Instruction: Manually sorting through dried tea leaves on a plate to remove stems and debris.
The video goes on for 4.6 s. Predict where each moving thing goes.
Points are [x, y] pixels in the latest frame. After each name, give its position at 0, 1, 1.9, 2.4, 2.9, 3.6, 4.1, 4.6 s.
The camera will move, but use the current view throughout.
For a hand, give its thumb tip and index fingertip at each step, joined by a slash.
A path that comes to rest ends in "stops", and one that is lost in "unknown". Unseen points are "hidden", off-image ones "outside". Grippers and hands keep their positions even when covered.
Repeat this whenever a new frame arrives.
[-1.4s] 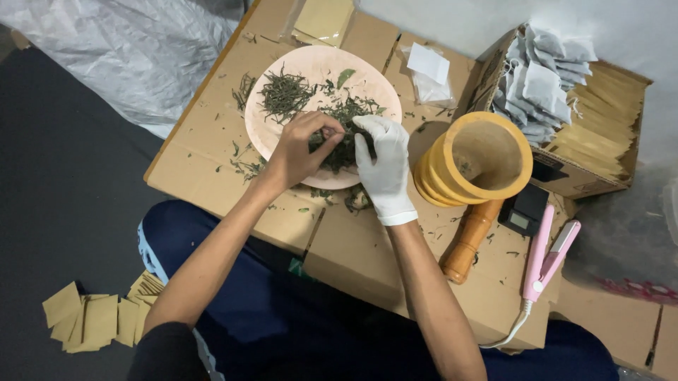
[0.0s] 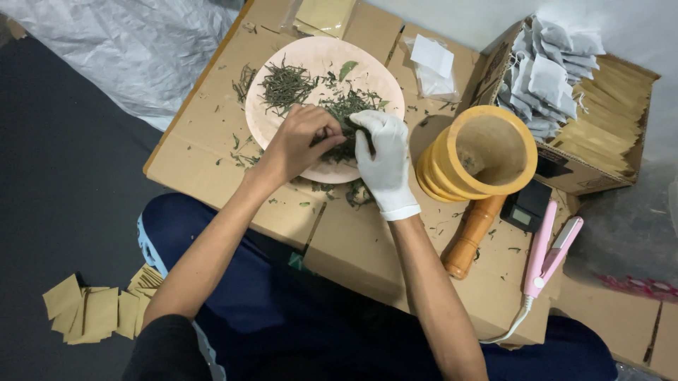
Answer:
thin dried tea stem: [349, 131] [353, 128] [356, 124] [325, 112] [275, 83] hidden hidden hidden
thin dried tea stem: hidden hidden hidden hidden hidden [346, 130] [334, 110] [291, 84]
left hand: [342, 145]/[338, 139] [346, 139]/[347, 130] [341, 137]/[345, 132] [328, 118]/[327, 115] [273, 84]/[271, 83] [341, 138]/[340, 134] [325, 116]/[329, 107] [288, 86]/[289, 78]
right hand: [360, 130]/[351, 117] [363, 123]/[359, 127] [381, 118]/[375, 127] [373, 118]/[366, 116] [352, 137]/[350, 125] [353, 130]/[353, 126] [363, 125]/[355, 116] [346, 146]/[346, 128]

